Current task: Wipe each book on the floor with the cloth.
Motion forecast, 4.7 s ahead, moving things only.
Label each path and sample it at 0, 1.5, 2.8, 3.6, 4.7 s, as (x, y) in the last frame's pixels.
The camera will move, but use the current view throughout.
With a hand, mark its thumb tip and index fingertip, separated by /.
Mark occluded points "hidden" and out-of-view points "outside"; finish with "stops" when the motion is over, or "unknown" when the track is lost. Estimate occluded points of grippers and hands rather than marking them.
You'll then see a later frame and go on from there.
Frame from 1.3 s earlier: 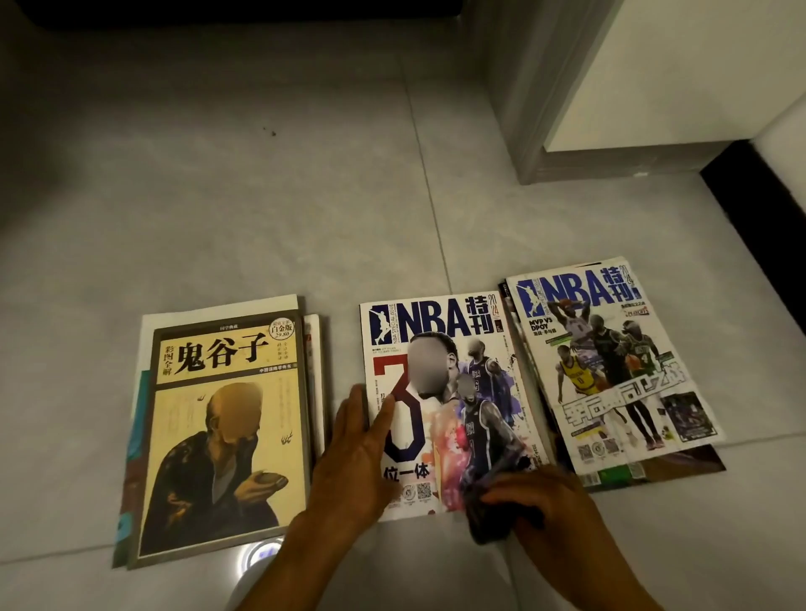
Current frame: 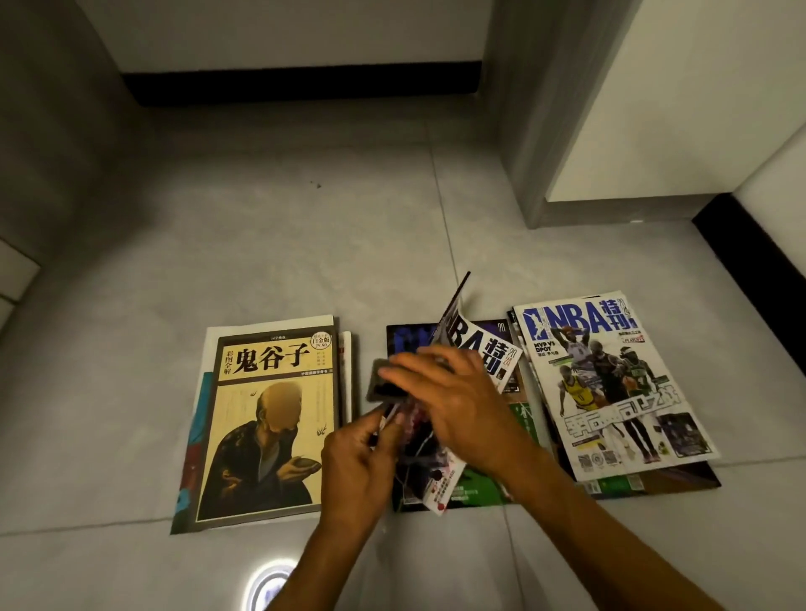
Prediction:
dark gray and blue cloth: (390, 380) (532, 359) (465, 368) (458, 352) (420, 450)
NBA magazine with white '3' cover and Clippers back: (443, 393) (447, 439) (463, 430) stops
left hand: (402, 419)/(413, 414) (522, 547)/(530, 490) (425, 461)/(400, 405) (421, 460)/(394, 402) (433, 458)/(386, 390)
right hand: (435, 386)/(401, 352) (533, 368)/(526, 337) (453, 393)/(453, 358) (476, 371)/(470, 334) (438, 468)/(416, 452)

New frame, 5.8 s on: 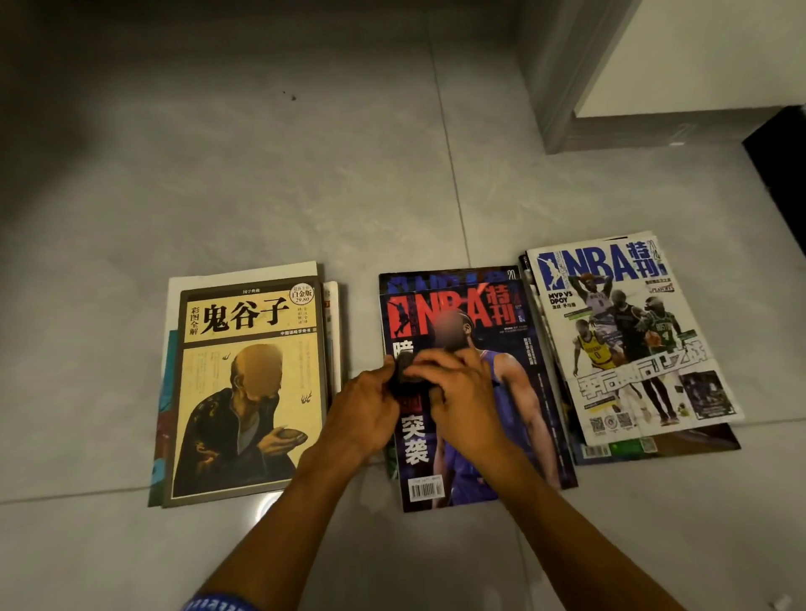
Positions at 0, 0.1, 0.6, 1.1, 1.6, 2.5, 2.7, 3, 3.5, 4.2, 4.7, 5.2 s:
dark gray and blue cloth: (409, 375) (419, 440) (415, 346) (424, 307) (462, 432) (504, 301) (537, 405) (433, 478) (535, 398) (563, 471) (464, 491) (522, 336)
NBA magazine with white '3' cover and Clippers back: (469, 392) (469, 392) (469, 392) (469, 392) (469, 392) (469, 392) (469, 392) (469, 392) (469, 392) (453, 418) (431, 423) (496, 358)
left hand: (395, 385)/(404, 356) (397, 387)/(401, 355) (410, 395)/(411, 361) (409, 402)/(399, 353) (408, 407)/(397, 354) (410, 405)/(398, 354) (410, 404)/(396, 348) (408, 410)/(394, 354) (432, 427)/(422, 360) (488, 429)/(458, 376) (453, 381)/(464, 361) (489, 355)/(503, 321)
right hand: (439, 402)/(409, 383) (446, 459)/(417, 439) (438, 346)/(408, 328) (444, 328)/(420, 304) (478, 438)/(457, 412) (522, 315)/(504, 296) (534, 425)/(533, 402) (441, 504)/(424, 477) (524, 416)/(546, 386) (541, 438)/(529, 417) (451, 468)/(425, 428) (493, 340)/(524, 284)

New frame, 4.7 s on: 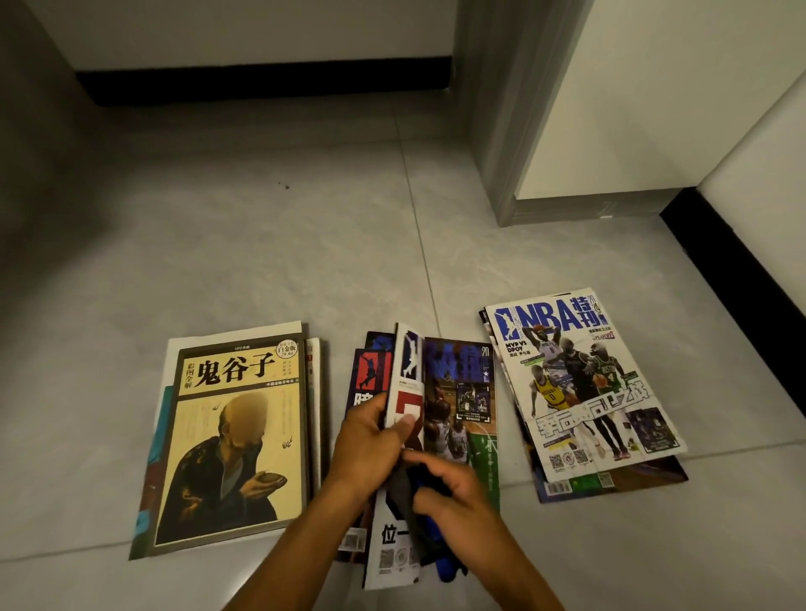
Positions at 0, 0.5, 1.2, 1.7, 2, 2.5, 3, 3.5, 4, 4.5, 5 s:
dark gray and blue cloth: (422, 514) (453, 367) (479, 305) (468, 305) (524, 314) (516, 291) (388, 331) (554, 318) (565, 330) (429, 314) (554, 343)
NBA magazine with white '3' cover and Clippers back: (395, 456) (440, 389) (423, 378) (412, 382) (430, 383) (436, 371) (399, 388) (426, 395) (438, 381) (417, 394) (386, 344)
left hand: (413, 415)/(421, 397) (433, 386)/(440, 356) (404, 374)/(411, 372) (398, 381)/(381, 374) (399, 393)/(387, 379) (390, 408)/(403, 366) (411, 366)/(426, 360) (373, 383)/(390, 378) (345, 400)/(360, 370) (414, 352)/(421, 378) (338, 348)/(339, 349)
right hand: (411, 494)/(386, 457) (432, 372)/(450, 326) (503, 311)/(485, 258) (506, 312)/(488, 261) (510, 329)/(516, 271) (487, 320)/(460, 270) (429, 346)/(406, 281) (570, 334)/(563, 297) (538, 326)/(542, 289) (471, 324)/(432, 266) (547, 353)/(567, 308)

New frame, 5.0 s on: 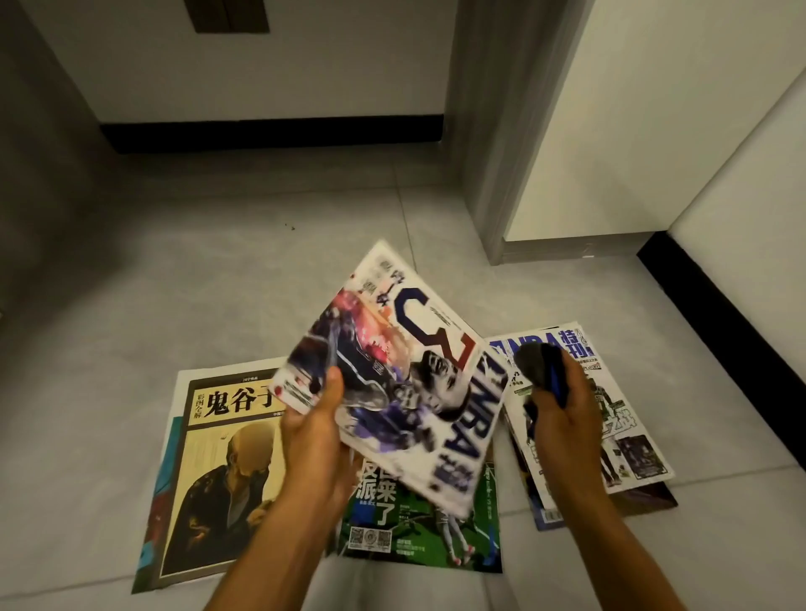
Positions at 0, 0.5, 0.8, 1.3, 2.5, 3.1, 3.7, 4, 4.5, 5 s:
dark gray and blue cloth: (543, 375) (452, 452) (459, 452) (474, 396) (379, 459) (505, 426) (467, 544) (547, 540) (474, 549) (558, 499)
NBA magazine with white '3' cover and Clippers back: (393, 375) (445, 478) (450, 477) (453, 474) (453, 474) (453, 474) (448, 500) (432, 454) (456, 426) (545, 374)
left hand: (348, 380)/(348, 381) (406, 532)/(405, 524) (410, 517)/(392, 446) (408, 516)/(391, 447) (373, 451)/(373, 402) (420, 500)/(395, 439) (398, 511)/(399, 488) (371, 468)/(374, 442) (401, 450)/(395, 429) (423, 430)/(438, 426)
right hand: (537, 384)/(553, 343) (441, 477)/(455, 445) (461, 500)/(468, 451) (460, 431)/(466, 392) (384, 495)/(372, 465) (520, 443)/(517, 413) (467, 544)/(463, 513) (555, 544)/(551, 504) (460, 479)/(466, 477) (571, 448)/(559, 444)

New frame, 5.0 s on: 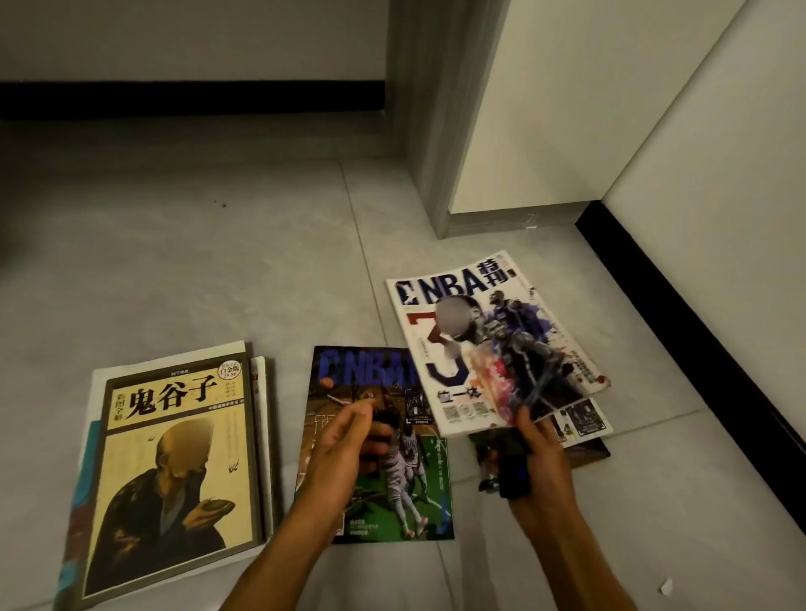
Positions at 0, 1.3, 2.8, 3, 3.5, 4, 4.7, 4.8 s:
dark gray and blue cloth: (504, 462) (379, 437) (308, 390) (376, 358) (330, 373) (310, 382) (334, 421) (350, 475)
NBA magazine with white '3' cover and Clippers back: (491, 343) (531, 362) stops
left hand: (369, 409)/(385, 404) (345, 505)/(313, 442) (345, 503)/(318, 431) (343, 503)/(306, 430) (346, 501)/(306, 435) (350, 503)/(289, 438) (344, 498)/(326, 436) (330, 470)/(330, 440)
right hand: (515, 413)/(504, 410) (370, 471)/(378, 435) (332, 415)/(310, 372) (381, 388)/(377, 345) (341, 417)/(323, 381) (334, 400)/(307, 375) (364, 441)/(334, 423) (375, 488)/(344, 476)

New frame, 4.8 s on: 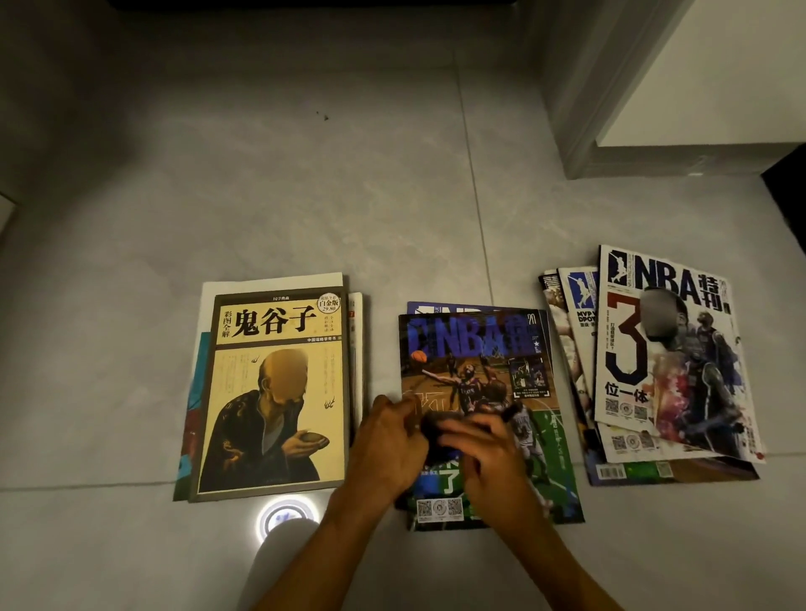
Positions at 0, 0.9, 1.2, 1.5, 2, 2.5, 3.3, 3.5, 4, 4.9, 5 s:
dark gray and blue cloth: (441, 436) (439, 399) (458, 389) (479, 451) (488, 445) (490, 337) (504, 370) (524, 470) (475, 449) (519, 441) (552, 372)
NBA magazine with dark purple and green cover: (485, 413) (485, 413) (485, 413) (485, 413) (485, 413) (485, 413) (485, 413) (485, 413) (485, 413) (492, 430) (492, 438)
left hand: (423, 429)/(423, 396) (433, 455)/(419, 388) (452, 469)/(417, 382) (444, 456)/(440, 371) (441, 456)/(441, 373) (449, 463)/(443, 375) (446, 462)/(447, 375) (442, 462)/(447, 375) (448, 439)/(419, 375) (455, 388)/(456, 372) (466, 387)/(461, 373)
right hand: (465, 454)/(435, 437) (461, 390)/(439, 382) (476, 410)/(454, 391) (488, 439)/(468, 430) (484, 465)/(478, 448) (495, 352)/(494, 325) (519, 392)/(511, 367) (531, 497)/(523, 465) (481, 472)/(483, 432) (515, 430)/(526, 392) (541, 374)/(562, 329)

